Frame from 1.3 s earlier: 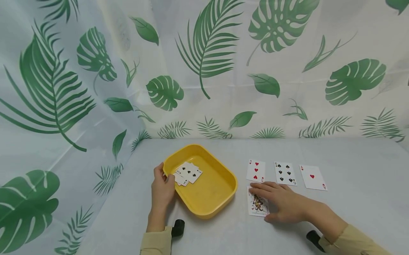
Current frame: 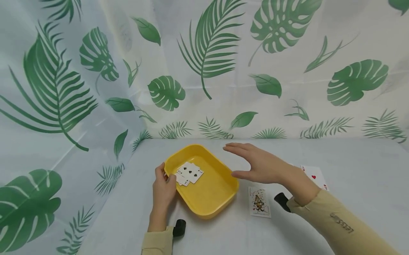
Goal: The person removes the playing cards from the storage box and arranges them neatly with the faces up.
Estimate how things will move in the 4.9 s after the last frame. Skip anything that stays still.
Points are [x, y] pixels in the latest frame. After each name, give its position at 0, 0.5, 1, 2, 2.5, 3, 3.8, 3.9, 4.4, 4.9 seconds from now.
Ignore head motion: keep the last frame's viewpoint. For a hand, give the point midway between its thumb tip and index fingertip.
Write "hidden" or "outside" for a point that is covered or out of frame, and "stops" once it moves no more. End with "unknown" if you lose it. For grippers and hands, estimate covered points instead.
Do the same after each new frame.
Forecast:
three of spades card: [192, 172] [192, 172] [192, 172] [186, 169] [188, 170] [189, 168] [203, 150] [208, 148] [239, 150] [266, 162]
right hand: [234, 161] [204, 160] [196, 172] [197, 176] [201, 175] [200, 173] [213, 154] [218, 152] [246, 153] [272, 168]

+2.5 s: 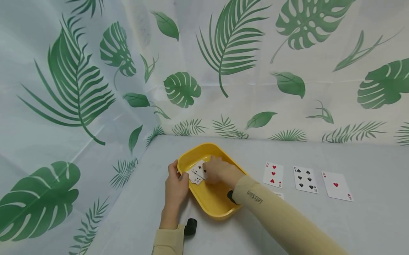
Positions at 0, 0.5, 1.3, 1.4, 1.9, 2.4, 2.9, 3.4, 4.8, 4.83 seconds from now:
three of spades card: [201, 169] [202, 167] [218, 150] [224, 149] [257, 152] [287, 168] [304, 198] [315, 214] stops
right hand: [214, 175] [213, 172] [227, 154] [233, 153] [263, 156] [292, 173] [308, 202] [317, 216] [310, 183] [307, 181]

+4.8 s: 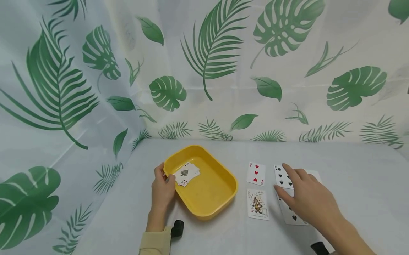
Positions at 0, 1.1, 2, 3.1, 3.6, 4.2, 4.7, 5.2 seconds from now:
ace of spades card: [185, 173] [185, 173] [185, 173] [185, 173] [180, 172] [181, 172] [183, 164] [187, 157]
right hand: [286, 178] [217, 156] [195, 158] [189, 175] [191, 174] [191, 173] [192, 166] [194, 160]

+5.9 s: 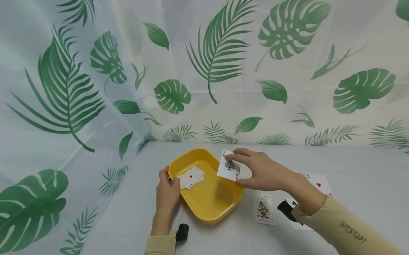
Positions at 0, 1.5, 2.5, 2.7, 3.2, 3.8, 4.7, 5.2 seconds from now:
ace of spades card: [229, 165] [330, 216] [326, 216] [322, 218] [322, 217] [329, 219] stops
right hand: [237, 169] [338, 224] [338, 221] [337, 223] [329, 224] [338, 224] [294, 174] [236, 159]

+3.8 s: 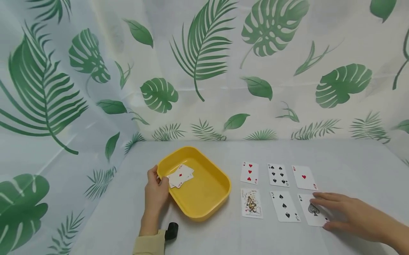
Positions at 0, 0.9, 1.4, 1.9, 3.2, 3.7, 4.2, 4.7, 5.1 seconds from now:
ace of diamonds card: [181, 175] [181, 175] [181, 175] [181, 175] [181, 175] [171, 175] [174, 172] [179, 164] [190, 155]
right hand: [322, 213] [279, 168] [224, 156] [190, 158] [184, 181] [184, 178] [183, 170] [188, 164] [197, 161]

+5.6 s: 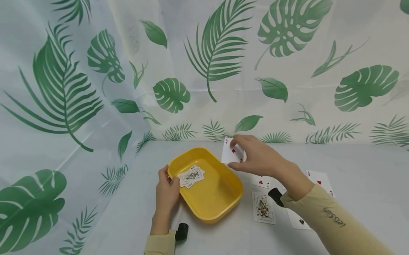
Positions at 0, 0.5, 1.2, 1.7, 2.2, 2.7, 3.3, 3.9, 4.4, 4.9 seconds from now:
ace of diamonds card: [233, 151] [260, 173] [270, 230] [269, 250] [268, 250] stops
right hand: [237, 158] [263, 180] [271, 237] outside [266, 254] [275, 223] [255, 178] [215, 154] [198, 157] [200, 180]

